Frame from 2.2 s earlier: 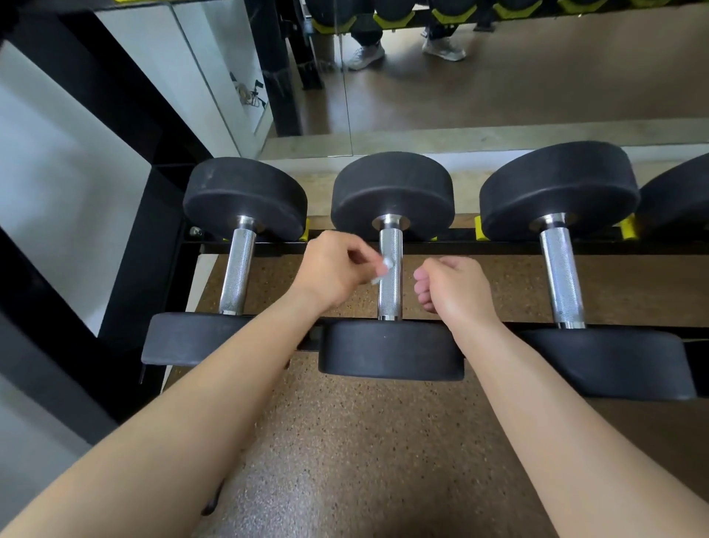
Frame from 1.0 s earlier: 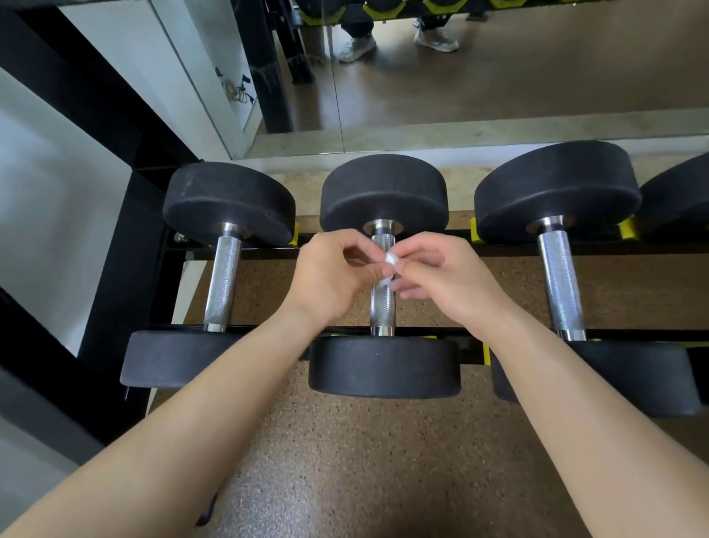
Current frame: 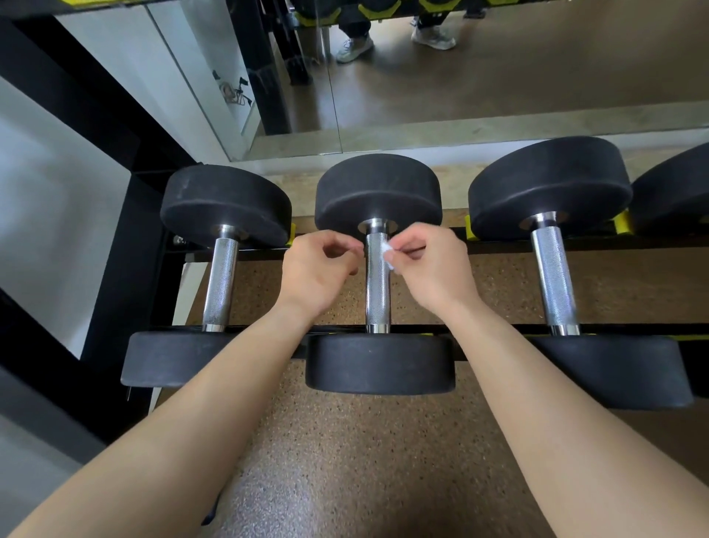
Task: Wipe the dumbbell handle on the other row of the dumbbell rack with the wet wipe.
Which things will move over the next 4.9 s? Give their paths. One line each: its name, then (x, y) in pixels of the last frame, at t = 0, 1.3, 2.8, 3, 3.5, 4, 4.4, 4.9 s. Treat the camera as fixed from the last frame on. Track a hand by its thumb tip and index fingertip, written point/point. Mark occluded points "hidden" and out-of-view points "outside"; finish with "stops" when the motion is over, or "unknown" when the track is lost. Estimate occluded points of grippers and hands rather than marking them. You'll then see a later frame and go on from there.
small white wet wipe: (387, 253) (372, 272) (370, 292) (381, 247) (387, 274) (391, 245) (388, 281) (386, 254)
left hand: (356, 252)/(363, 249) (371, 274)/(367, 262) (374, 286)/(369, 283) (377, 250)/(373, 246) (348, 240)/(358, 239) (343, 241)/(351, 240) (349, 247)/(357, 244) (357, 252)/(364, 250)
right hand: (386, 253)/(386, 247) (375, 270)/(373, 263) (392, 260)/(380, 253) (372, 252)/(369, 237) (387, 270)/(387, 267) (391, 240)/(389, 236) (389, 280)/(389, 274) (389, 251)/(389, 249)

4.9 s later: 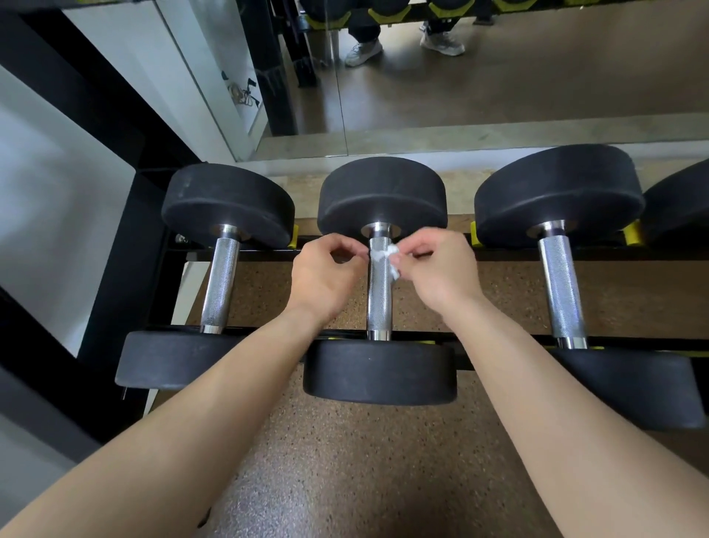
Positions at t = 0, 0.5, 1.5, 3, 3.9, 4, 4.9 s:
small white wet wipe: (389, 258) (303, 264) (218, 245) (213, 269) (212, 317) (213, 312) (214, 277)
left hand: (359, 256)/(367, 254) (301, 271)/(301, 264) (217, 241)/(217, 242) (214, 270)/(208, 266) (209, 320)/(202, 313) (209, 311)/(203, 306) (213, 277)/(207, 274)
right hand: (392, 256)/(392, 253) (301, 258)/(297, 255) (256, 278)/(243, 272) (248, 276)/(239, 275) stops

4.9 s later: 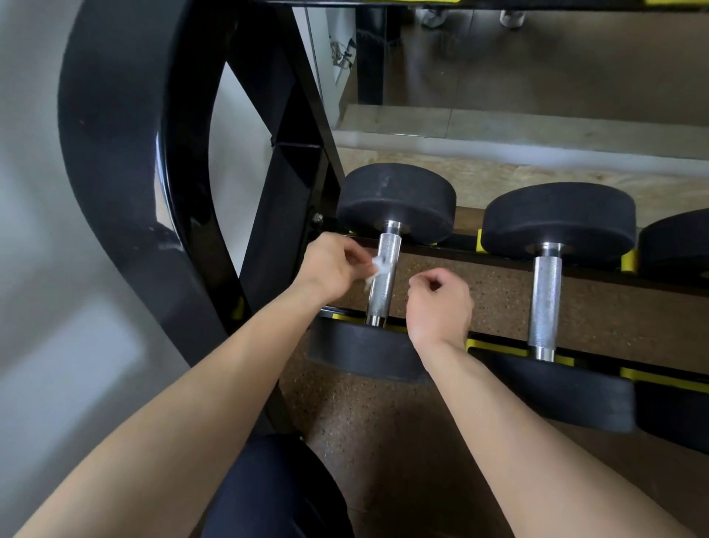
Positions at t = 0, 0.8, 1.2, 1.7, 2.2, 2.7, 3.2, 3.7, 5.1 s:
small white wet wipe: (377, 270) (390, 263) (396, 258) (400, 242) (392, 286) (391, 275) (376, 277) (375, 268) (375, 297)
left hand: (375, 269)/(371, 266) (373, 264)/(386, 258) (347, 256)/(366, 251) (348, 255)/(366, 251) (347, 253)/(364, 250) (346, 255)/(365, 252) (346, 256)/(363, 254) (346, 253)/(362, 252) (376, 303)/(374, 294)
right hand: (419, 276)/(411, 274) (390, 258)/(394, 252) (396, 258)/(396, 257) (402, 237)/(399, 231) (387, 276)/(388, 274) (388, 267)/(387, 268) (374, 274)/(378, 275) (376, 267)/(373, 265) (418, 277)/(408, 274)

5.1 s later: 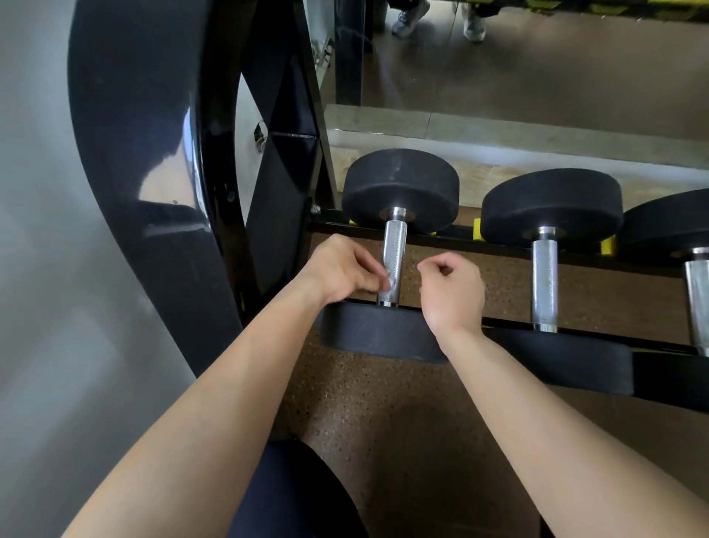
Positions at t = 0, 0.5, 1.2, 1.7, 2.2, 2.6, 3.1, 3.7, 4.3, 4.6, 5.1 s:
small white wet wipe: (387, 283) (375, 284) (404, 260) (409, 241) (405, 263) (404, 273) (383, 290) (384, 274) (386, 286) (394, 264) (404, 275)
left hand: (388, 289)/(386, 280) (375, 291)/(374, 285) (401, 256)/(396, 253) (367, 237)/(378, 242) (364, 237)/(376, 242) (363, 236)/(375, 242) (361, 237)/(375, 246) (359, 235)/(371, 243) (360, 237)/(371, 244) (360, 239)/(372, 245) (364, 239)/(378, 244)
right hand: (429, 261)/(418, 259) (427, 261)/(418, 261) (403, 254)/(397, 251) (409, 238)/(405, 231) (402, 267)/(401, 258) (401, 275)/(402, 270) (383, 283)/(379, 282) (390, 267)/(389, 272) (394, 290)/(393, 287) (400, 265)/(400, 264) (400, 278)/(402, 277)

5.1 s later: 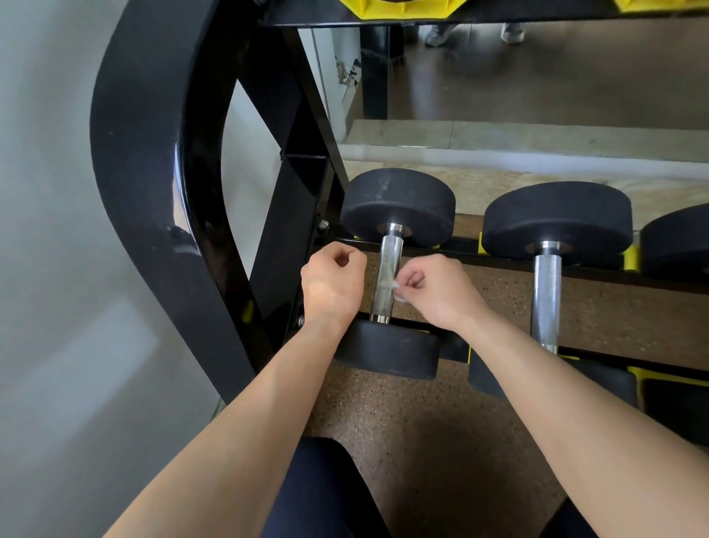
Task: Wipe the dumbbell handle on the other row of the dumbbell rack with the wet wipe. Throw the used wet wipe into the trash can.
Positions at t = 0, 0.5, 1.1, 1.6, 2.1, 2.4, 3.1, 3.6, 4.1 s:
small white wet wipe: (395, 289) (375, 260) (379, 272) (390, 272) (394, 265) (389, 265) (393, 297) (244, 463) hidden
left hand: (354, 255)/(367, 260) (376, 260)/(374, 255) (380, 272)/(377, 269) (384, 275)/(384, 271) (353, 260)/(365, 258) (352, 261)/(363, 260) (348, 263)/(358, 260) outside/(146, 519) unknown
right hand: (391, 292)/(393, 292) (393, 262)/(383, 258) (423, 288)/(407, 296) (391, 277)/(386, 266) (394, 258)/(392, 262) (398, 260)/(394, 262) (393, 291)/(395, 291) (276, 436)/(271, 447) unknown

